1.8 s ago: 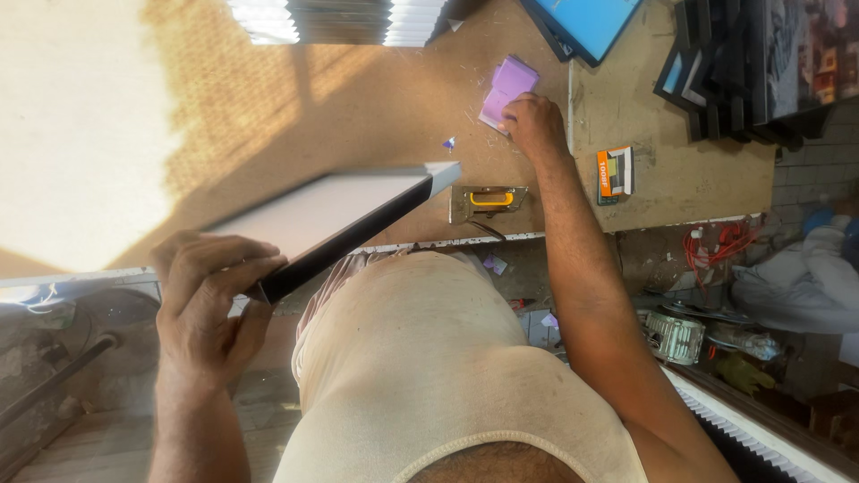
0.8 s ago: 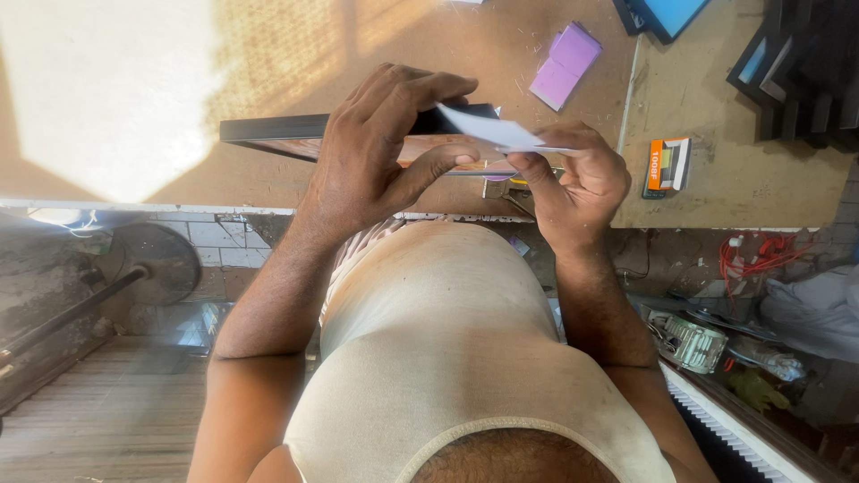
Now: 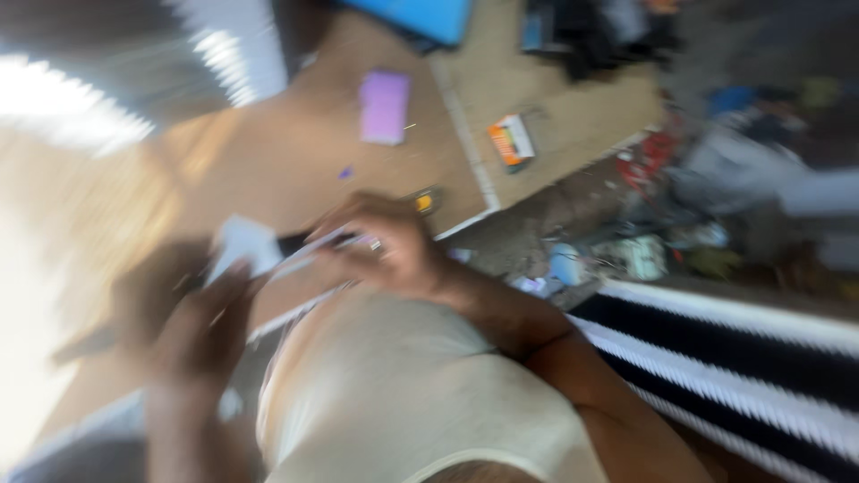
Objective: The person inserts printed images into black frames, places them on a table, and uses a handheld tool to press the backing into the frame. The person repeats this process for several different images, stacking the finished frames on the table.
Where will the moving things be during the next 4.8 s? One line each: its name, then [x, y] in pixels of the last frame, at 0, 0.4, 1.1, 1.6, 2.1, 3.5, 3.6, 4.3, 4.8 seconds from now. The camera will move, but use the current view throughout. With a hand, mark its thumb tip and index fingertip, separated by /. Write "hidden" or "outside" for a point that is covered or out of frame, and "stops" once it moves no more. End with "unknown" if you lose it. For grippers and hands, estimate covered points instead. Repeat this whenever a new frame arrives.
black frame with orange tree print: [228, 288] [265, 274] [251, 254] [184, 259] [207, 273] [204, 251] [209, 257] [205, 251] [202, 262]
metal staple gun with yellow handle: [424, 203] [424, 203] [424, 203] [389, 236] [365, 263] [360, 266] [363, 266] [354, 266] [379, 219]
white and purple paper corner protector: [248, 246] [261, 279] [234, 266] [308, 256] [323, 258] stops
left hand: [257, 272]/[239, 267] [317, 247]/[310, 235] [296, 231]/[286, 211] [320, 263]/[306, 270] [331, 277]/[317, 272] [336, 266]/[328, 251] [335, 265]/[327, 257] [328, 271]/[320, 261] [290, 321]/[271, 309]
right hand: [320, 257]/[318, 235] [311, 266]/[306, 255] [369, 197]/[379, 187] [389, 265]/[391, 240] [363, 275]/[380, 263] [361, 276]/[371, 262] [360, 277]/[373, 263] [353, 274]/[364, 262] [378, 241]/[391, 217]

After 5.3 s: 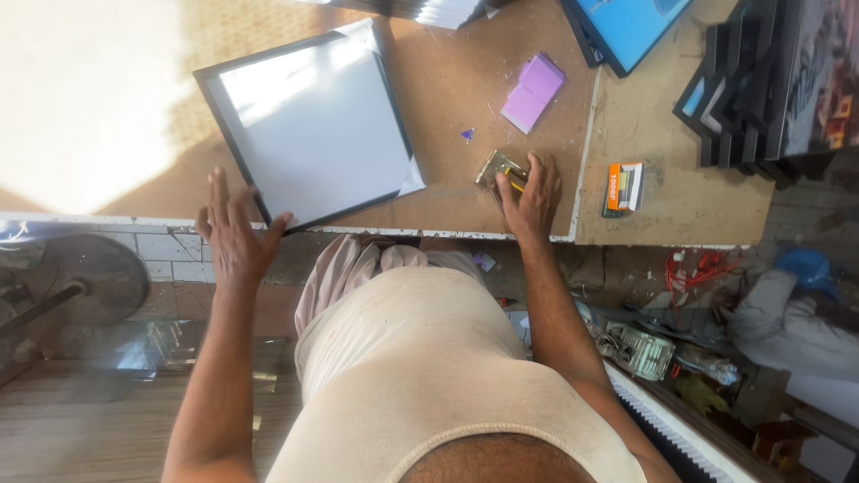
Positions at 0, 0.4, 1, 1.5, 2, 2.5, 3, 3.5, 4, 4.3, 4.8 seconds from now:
black frame with orange tree print: [311, 127] [311, 127] [311, 127] [311, 127] [311, 127] [324, 116] [363, 146] [369, 164] [376, 156] [380, 161] [377, 178]
metal staple gun with yellow handle: [505, 176] [497, 177] [499, 162] [503, 156] stops
white and purple paper corner protector: [413, 180] [413, 180] [413, 180] [413, 180] [413, 180] [435, 153] [502, 111] [516, 188] [511, 195] hidden hidden
white and purple paper corner protector: hidden hidden hidden hidden hidden [534, 84] [534, 83] [625, 117] [503, 172] [475, 159] [479, 215]
left hand: [291, 216]/[250, 188] [266, 166]/[229, 134] [257, 164]/[232, 131] [260, 169]/[235, 135] [256, 162]/[236, 131] [348, 251]/[331, 196] [344, 224]/[331, 214] [431, 181]/[418, 121] [456, 186]/[441, 117] [453, 176]/[451, 161] [476, 241]/[476, 188]
right hand: [498, 175]/[532, 151] [503, 188]/[528, 160] [505, 185]/[532, 156] [509, 183]/[535, 154] [510, 179]/[535, 151] [514, 129]/[549, 102] [543, 89]/[545, 86] [618, 160]/[624, 148] [514, 185]/[543, 169] [512, 193]/[541, 179] [509, 203]/[498, 199]

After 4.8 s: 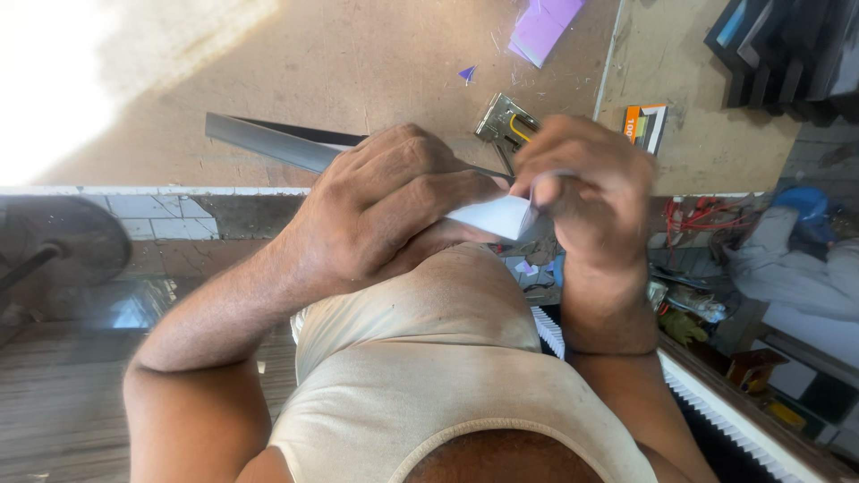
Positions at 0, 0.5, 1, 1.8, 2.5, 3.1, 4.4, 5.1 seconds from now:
black frame with orange tree print: [362, 161] [352, 145] [288, 103] [303, 111] [305, 82] [289, 53] [368, 180] [359, 135]
metal staple gun with yellow handle: [507, 125] [507, 125] [495, 127] [443, 160] [452, 153] [511, 123] [500, 150] [500, 150]
white and purple paper corner protector: [494, 216] [463, 179] [414, 135] [420, 141] [430, 134] [408, 120] [518, 190] [492, 169]
white and purple paper corner protector: hidden hidden hidden hidden hidden [547, 11] [511, 50] [482, 123]
left hand: [490, 247]/[492, 184] [441, 230]/[432, 161] [417, 156]/[416, 139] [429, 161]/[411, 149] [436, 155]/[423, 143] [271, 183]/[272, 175] [409, 202]/[412, 161] [455, 154]/[426, 84]
right hand: [530, 199]/[514, 189] [570, 94]/[577, 105] [484, 164]/[502, 133] [439, 172]/[461, 171] [441, 163]/[465, 164] [494, 103]/[525, 90] [522, 62]/[522, 56] [506, 143]/[529, 116]

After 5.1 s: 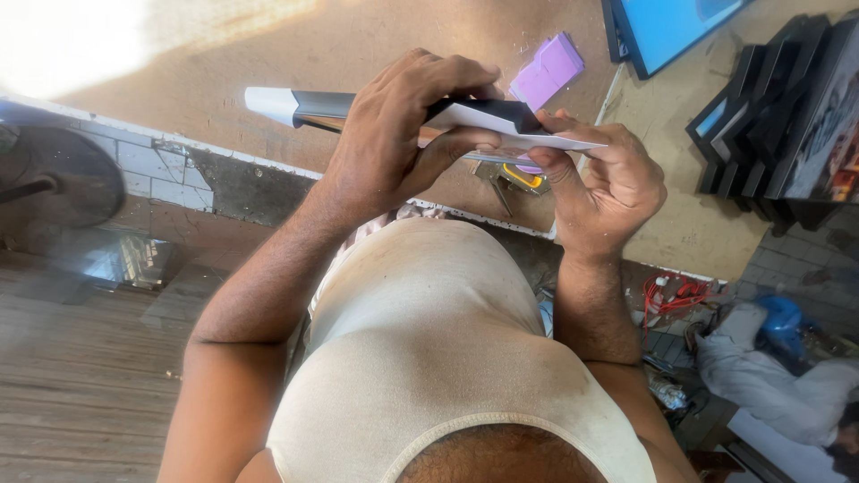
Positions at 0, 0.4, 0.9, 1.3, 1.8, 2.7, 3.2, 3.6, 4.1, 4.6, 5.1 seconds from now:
black frame with orange tree print: [403, 118] [411, 132] [429, 142] [446, 133] [343, 84] [343, 92] [364, 100] [396, 65] [449, 107] [556, 36] [637, 31]
metal staple gun with yellow handle: [517, 176] [517, 176] [517, 176] [517, 176] [503, 161] [459, 172] [470, 180] [528, 159] [515, 176] hidden hidden
white and purple paper corner protector: hidden hidden hidden hidden [240, 21] [241, 48] hidden hidden hidden [350, 179] [362, 168]
white and purple paper corner protector: [526, 164] hidden hidden hidden outside hidden hidden outside [488, 35] [591, 231] [576, 225]
white and purple paper corner protector: [517, 131] [496, 129] [516, 197] [499, 145] [441, 144] [443, 153] [456, 160] [471, 143] [560, 62] outside outside
left hand: [493, 147]/[484, 74] [492, 171]/[484, 131] [510, 221]/[522, 159] [486, 165]/[483, 131] [444, 160]/[437, 150] [446, 174]/[432, 164] [456, 188]/[440, 174] [404, 182]/[396, 157] [370, 183]/[354, 167] [348, 89]/[352, 51] [383, 101]/[369, 7]
right hand: [536, 152]/[562, 131] [532, 164]/[555, 147] [521, 159]/[504, 177] [569, 124]/[566, 136] [500, 187]/[515, 166] [454, 183]/[476, 184] [461, 189]/[483, 190] [516, 165]/[545, 167] [514, 169]/[527, 155] [648, 240]/[623, 158] [616, 210]/[603, 183]

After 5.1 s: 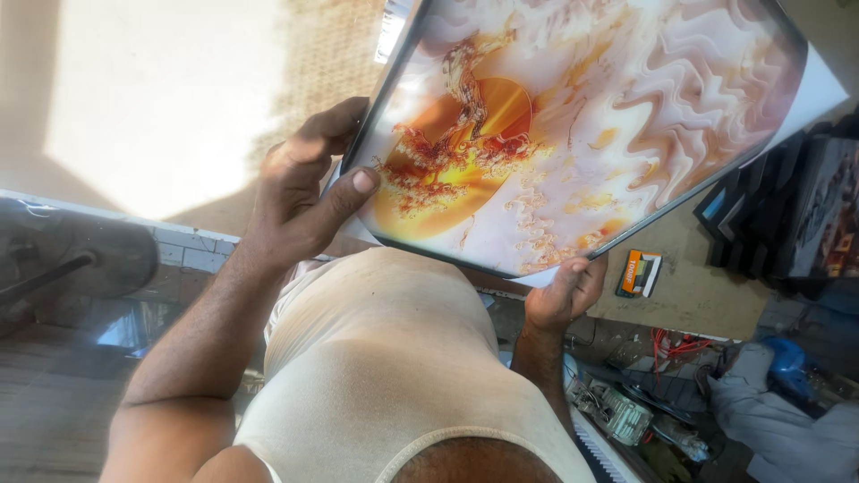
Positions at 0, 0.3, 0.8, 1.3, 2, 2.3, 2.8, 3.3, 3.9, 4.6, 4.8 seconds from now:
black frame with orange tree print: [570, 127] [538, 187] [544, 206] [619, 160] [572, 139] [501, 214] [613, 107] [647, 100] [632, 95] [520, 125] [514, 116]
white and purple paper corner protector: [357, 231] [333, 180] [349, 154] [426, 62] [616, 288] hidden hidden hidden hidden [834, 27] [801, 37]
white and purple paper corner protector: [540, 278] [518, 269] [489, 256] [467, 246] [856, 158] [627, 181] [381, 206] [423, 173] [409, 178] outside outside
white and purple paper corner protector: [813, 94] [716, 249] [672, 294] [690, 297] outside [497, 116] [611, 293] [643, 283] [633, 278] [394, 275] [358, 264]
left hand: [372, 178]/[364, 114] [374, 193]/[385, 149] [393, 167]/[405, 96] [339, 128]/[335, 18] [409, 131]/[419, 123] [504, 236]/[503, 214] [402, 183]/[293, 31] [429, 186]/[415, 94] [414, 191]/[400, 99] outside outside
right hand: [581, 268]/[571, 245] [663, 290]/[707, 244] [672, 312]/[679, 286] [745, 303]/[736, 273] [752, 289]/[836, 237] [576, 287]/[642, 256] [689, 264]/[687, 213] [784, 285]/[738, 188] [774, 294]/[735, 189] [692, 287]/[670, 206] [640, 277]/[612, 238]

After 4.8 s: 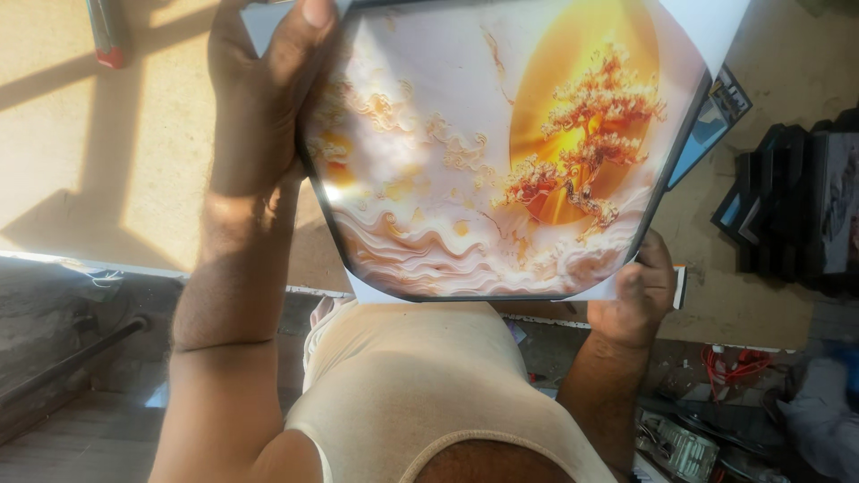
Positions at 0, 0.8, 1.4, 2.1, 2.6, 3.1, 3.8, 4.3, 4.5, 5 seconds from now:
black frame with orange tree print: [497, 141] [604, 54] [568, 0] [534, 37] [517, 24] outside outside hidden hidden hidden
white and purple paper corner protector: [376, 291] [397, 120] [417, 8] [399, 37] [408, 5] outside outside hidden hidden hidden
black frame with sunset house print: outside outside outside outside outside outside outside [839, 246] [855, 257] outside
left hand: [310, 2]/outside [431, 125]/outside outside outside outside outside [396, 202]/[396, 192] [479, 210]/[479, 204] [494, 222]/[494, 221] [656, 206]/[637, 177]
right hand: [647, 271]/[617, 240] outside/[792, 65] [848, 78]/outside [691, 91]/[679, 45] [692, 54]/[668, 21] [616, 34]/[579, 23] [682, 238]/[664, 226] [801, 261]/[779, 262] [776, 318]/[746, 300] [794, 341]/[789, 327]

